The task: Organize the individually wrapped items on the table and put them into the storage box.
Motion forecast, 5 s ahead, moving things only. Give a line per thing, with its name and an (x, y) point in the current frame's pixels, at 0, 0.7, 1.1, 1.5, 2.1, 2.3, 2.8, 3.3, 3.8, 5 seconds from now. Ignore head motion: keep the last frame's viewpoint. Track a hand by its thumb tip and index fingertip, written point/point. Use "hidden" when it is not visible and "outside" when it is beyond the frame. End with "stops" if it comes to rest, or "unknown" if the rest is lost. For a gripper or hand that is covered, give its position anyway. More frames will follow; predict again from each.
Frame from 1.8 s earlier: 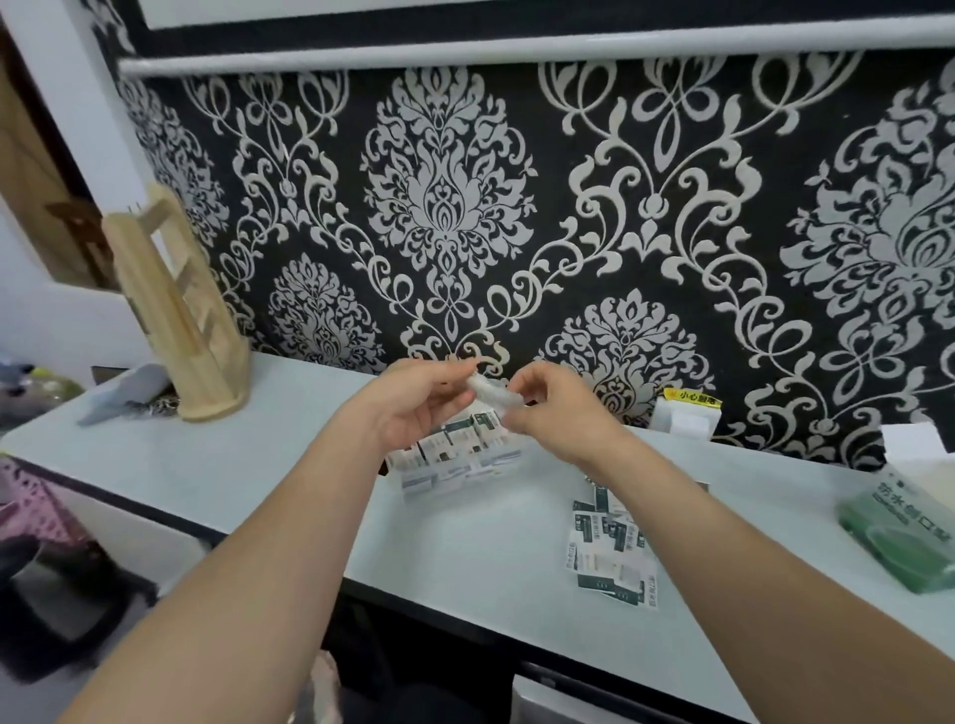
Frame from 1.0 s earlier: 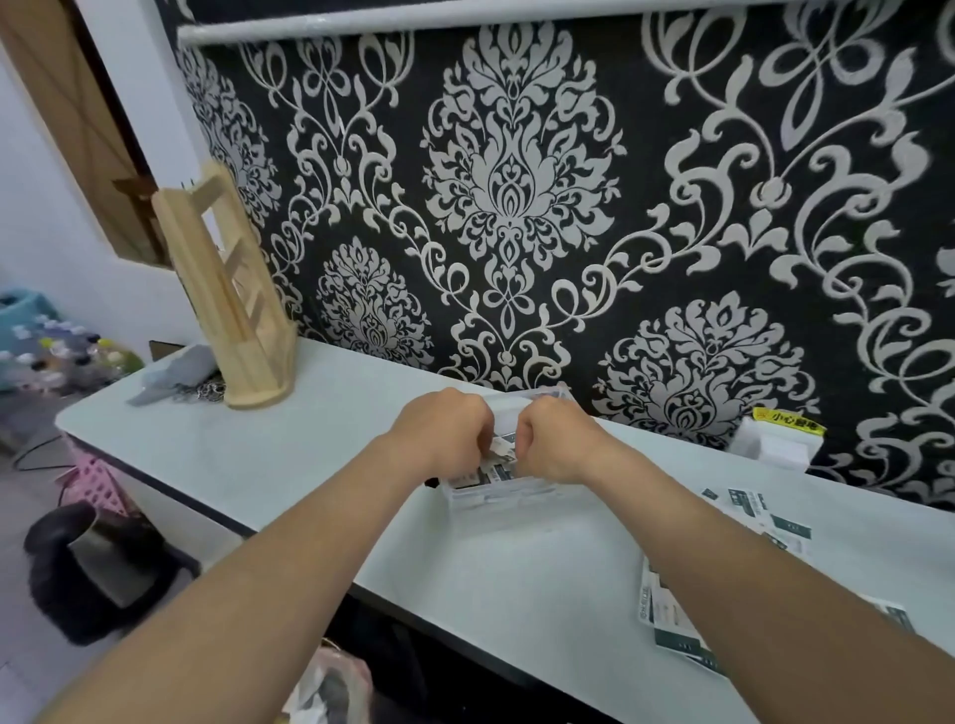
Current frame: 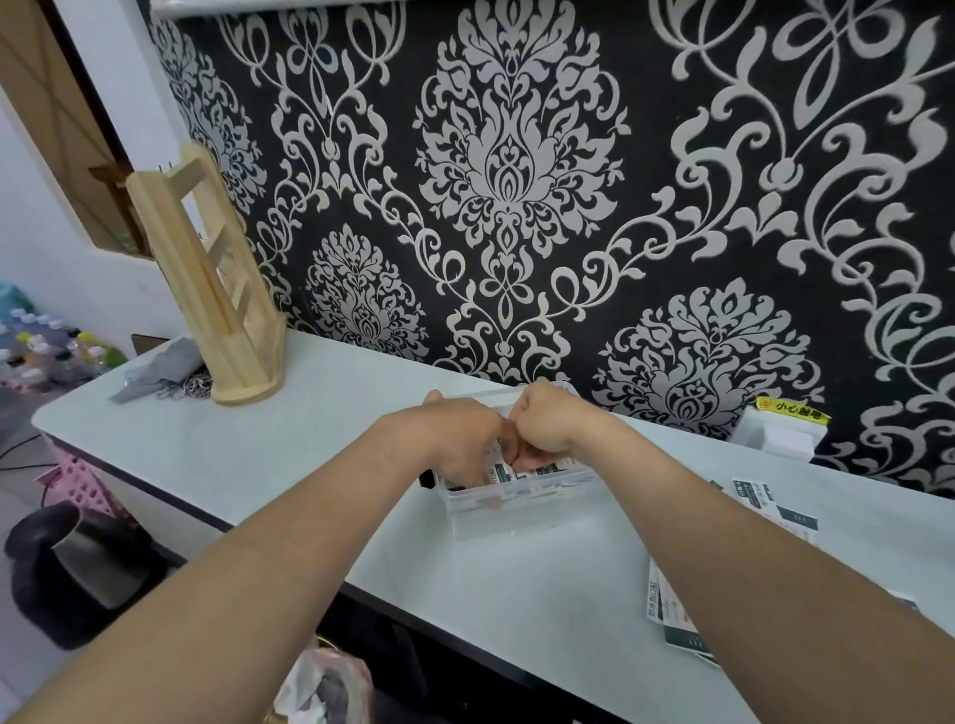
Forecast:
bunch of wrapped bandages: (503, 466) (504, 465) (517, 451) (489, 443) stops
bunch of wrapped bandages: hidden hidden hidden (936, 663) (899, 649) (895, 611) (902, 601) (954, 621) outside outside
left hand: (499, 492)/(514, 456) (501, 490)/(525, 472) (506, 493)/(534, 472) (734, 545)/(740, 514) (734, 600)/(756, 552) (742, 575)/(764, 547) (877, 656)/(865, 623) (903, 596)/(892, 568) outside/(942, 569) (936, 623)/(953, 605)
right hand: (531, 440)/(512, 453) (543, 433)/(524, 449) (585, 400)/(560, 402) (816, 586)/(789, 518) (881, 636)/(835, 591) (858, 609)/(837, 554) (878, 627)/(841, 532) (933, 567)/(913, 520) outside/(927, 592) outside/(927, 609)

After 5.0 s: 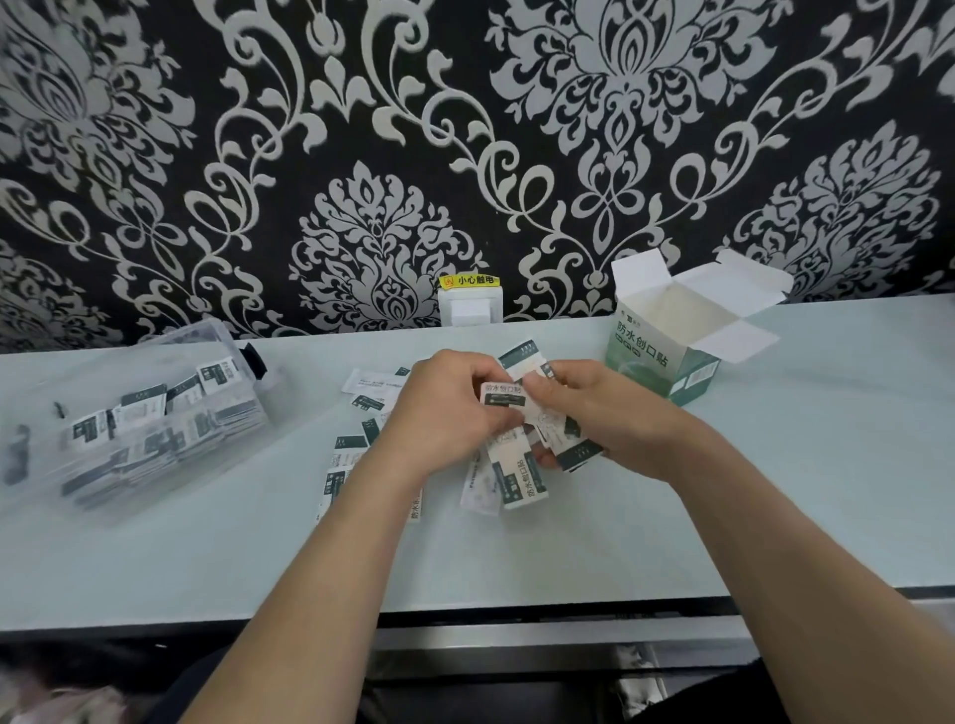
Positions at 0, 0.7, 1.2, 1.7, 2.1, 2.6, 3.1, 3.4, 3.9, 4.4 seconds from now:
bunch of wrapped bandages: (534, 418) (476, 429) (447, 399) (402, 422) (391, 430) (374, 438) (395, 393) (379, 437) (376, 408) (322, 384)
left hand: (521, 417)/(521, 399) (510, 477)/(502, 337) (365, 523)/(385, 392) (366, 490)/(362, 433) (346, 455)/(335, 455) (355, 473)/(346, 442) (295, 428)/(293, 403) (356, 397)/(355, 358) (334, 392)/(357, 380) (272, 349)/(274, 336)
right hand: (522, 376)/(509, 409) (441, 386)/(415, 399) (435, 401)/(422, 412) (391, 425)/(386, 426) (389, 430)/(392, 446) (349, 478)/(380, 449) (375, 388)/(369, 415) (342, 384)/(322, 429) (384, 383)/(363, 399) (311, 379)/(305, 387)

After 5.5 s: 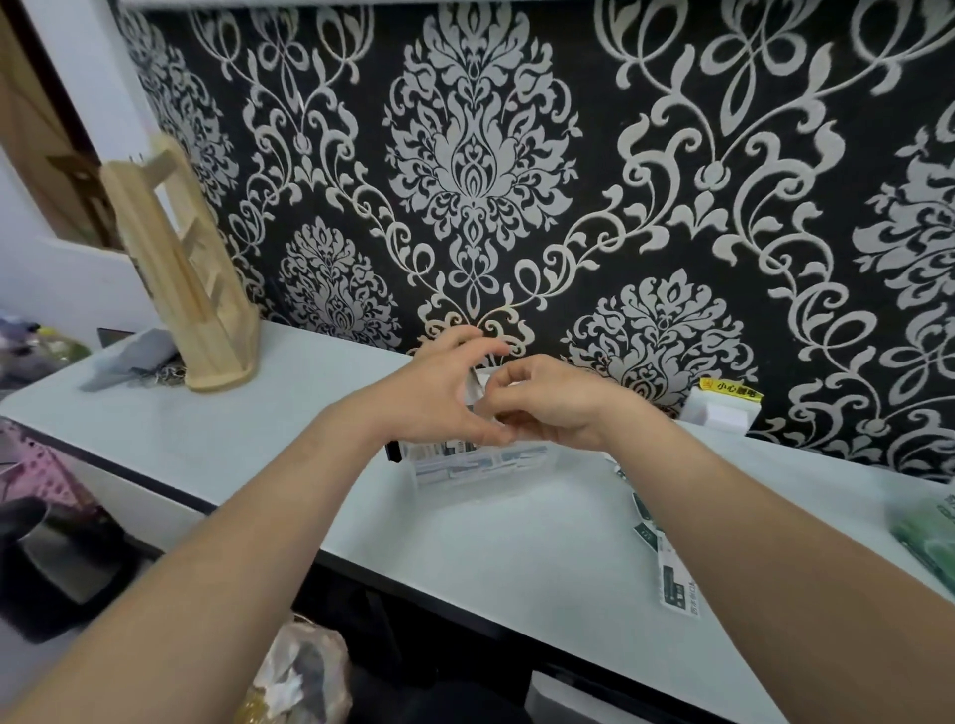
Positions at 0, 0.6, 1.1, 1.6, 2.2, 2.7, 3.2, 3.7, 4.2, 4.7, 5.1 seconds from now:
bunch of wrapped bandages: (480, 388) (484, 401) (468, 429) (466, 428) (483, 421) stops
bunch of wrapped bandages: (688, 479) (688, 479) (688, 479) (688, 479) (688, 479) (688, 479) (700, 481) (689, 486) (672, 489) (677, 482) (716, 472)
left hand: (510, 441)/(514, 344) (438, 416)/(498, 421) (431, 416)/(472, 415) (426, 409)/(455, 412) (451, 387)/(473, 395) (666, 514)/(659, 472) (693, 510)/(679, 470) (692, 508)/(673, 488) (646, 490)/(666, 477) (682, 501)/(664, 491) (723, 457)/(738, 477)
right hand: (476, 416)/(487, 405) (493, 430)/(500, 404) (487, 437)/(498, 416) (486, 435)/(495, 413) (498, 405)/(502, 401) (701, 506)/(696, 452) (727, 518)/(719, 461) (686, 500)/(681, 470) (668, 509)/(672, 490) (694, 491)/(695, 483) (721, 461)/(728, 451)

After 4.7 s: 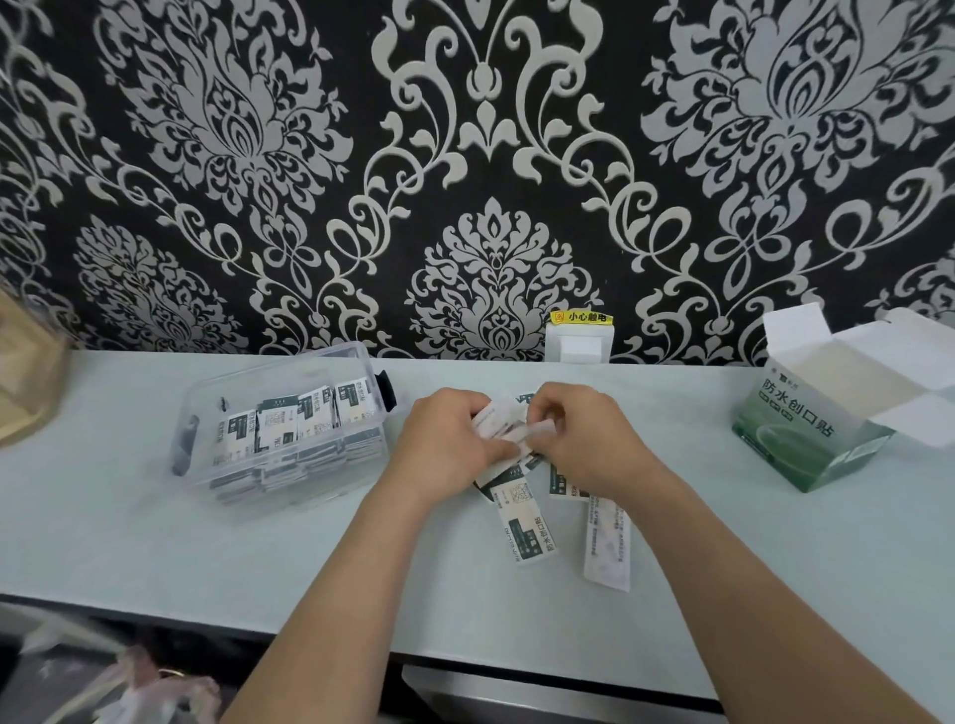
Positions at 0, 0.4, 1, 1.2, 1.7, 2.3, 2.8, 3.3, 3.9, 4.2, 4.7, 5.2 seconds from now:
bunch of wrapped bandages: (507, 430) (535, 411) (687, 412) (659, 420) (607, 417) (639, 417) (615, 435) (648, 434) (615, 401) (605, 445) (517, 413) (350, 369)
left hand: (520, 449)/(497, 442) (540, 393)/(561, 411) (588, 479)/(572, 384) (592, 509)/(569, 402) (561, 449)/(573, 450) (545, 489)/(546, 428) (533, 443)/(526, 458) (550, 479)/(594, 444) (633, 445)/(652, 429) (644, 501)/(603, 353) (555, 441)/(524, 364) (333, 348)/(325, 322)
right hand: (532, 435)/(528, 427) (541, 398)/(551, 386) (659, 391)/(634, 388) (635, 434)/(626, 432) (586, 425)/(596, 448) (617, 414)/(583, 401) (594, 389)/(573, 381) (624, 411)/(615, 383) (600, 369)/(571, 384) (567, 404)/(551, 397) (524, 423)/(483, 418) (378, 366)/(359, 365)

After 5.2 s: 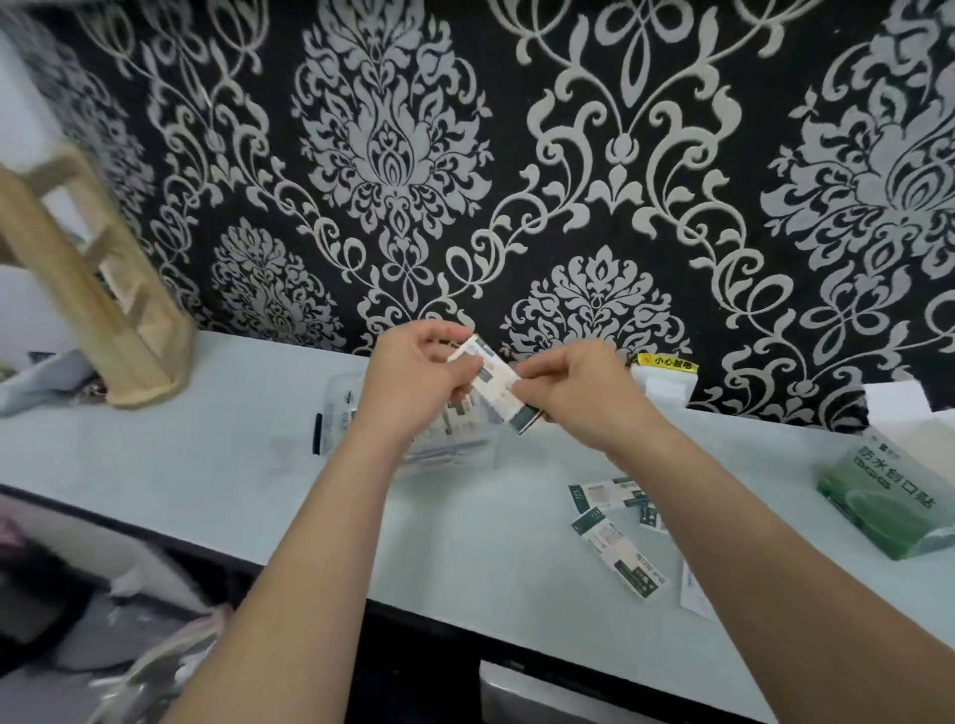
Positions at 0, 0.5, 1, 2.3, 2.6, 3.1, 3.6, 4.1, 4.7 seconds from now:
bunch of wrapped bandages: (495, 384) (412, 406) (425, 419) stops
bunch of wrapped bandages: (634, 534) (634, 534) (634, 534) (637, 526) (633, 523) (627, 514) (634, 499) (634, 498) (686, 442)
left hand: (478, 363)/(474, 340) (407, 400)/(397, 397) (428, 414)/(412, 402) (629, 544)/(620, 496) (628, 538)/(618, 504) (641, 499)/(604, 492) (643, 523)/(625, 456) (611, 503)/(611, 484) (664, 579)/(657, 498)
right hand: (515, 384)/(499, 381) (440, 396)/(428, 383) (445, 406)/(432, 401) (664, 554)/(631, 465) (648, 525)/(643, 475) (649, 537)/(644, 470) (670, 544)/(651, 463) (657, 522)/(672, 509) (704, 439)/(686, 434)

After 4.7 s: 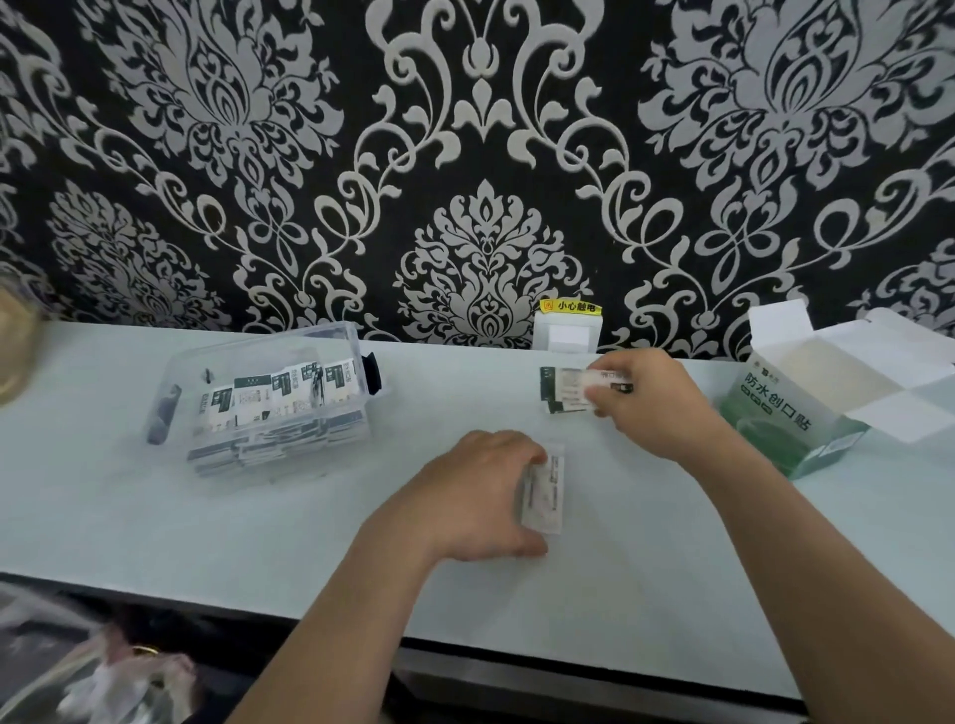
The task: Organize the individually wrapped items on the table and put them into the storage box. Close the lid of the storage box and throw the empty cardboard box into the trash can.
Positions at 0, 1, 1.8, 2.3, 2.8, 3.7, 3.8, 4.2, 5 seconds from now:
clear plastic storage box: (264, 403) (264, 403) (264, 403) (264, 403) (284, 399) (280, 402) (280, 406) (287, 404) (273, 387)
bunch of wrapped bandages: (583, 388) (549, 411) (349, 347) (235, 333) (316, 361) (340, 377) (341, 380) (324, 375) (327, 367)
left hand: (548, 536)/(545, 452) (538, 441)/(553, 424) (398, 343)/(376, 307) (259, 334)/(246, 309) (324, 363)/(316, 336) (345, 364)/(335, 337) (346, 381)/(347, 356) (313, 389)/(325, 376) (186, 376)/(169, 328)
right hand: (593, 383)/(576, 380) (561, 411)/(541, 409) (383, 355)/(353, 372) (266, 345)/(221, 347) (356, 331)/(346, 321) (350, 349)/(354, 341) (350, 347)/(351, 337) (352, 348)/(362, 332) (362, 334)/(359, 346)

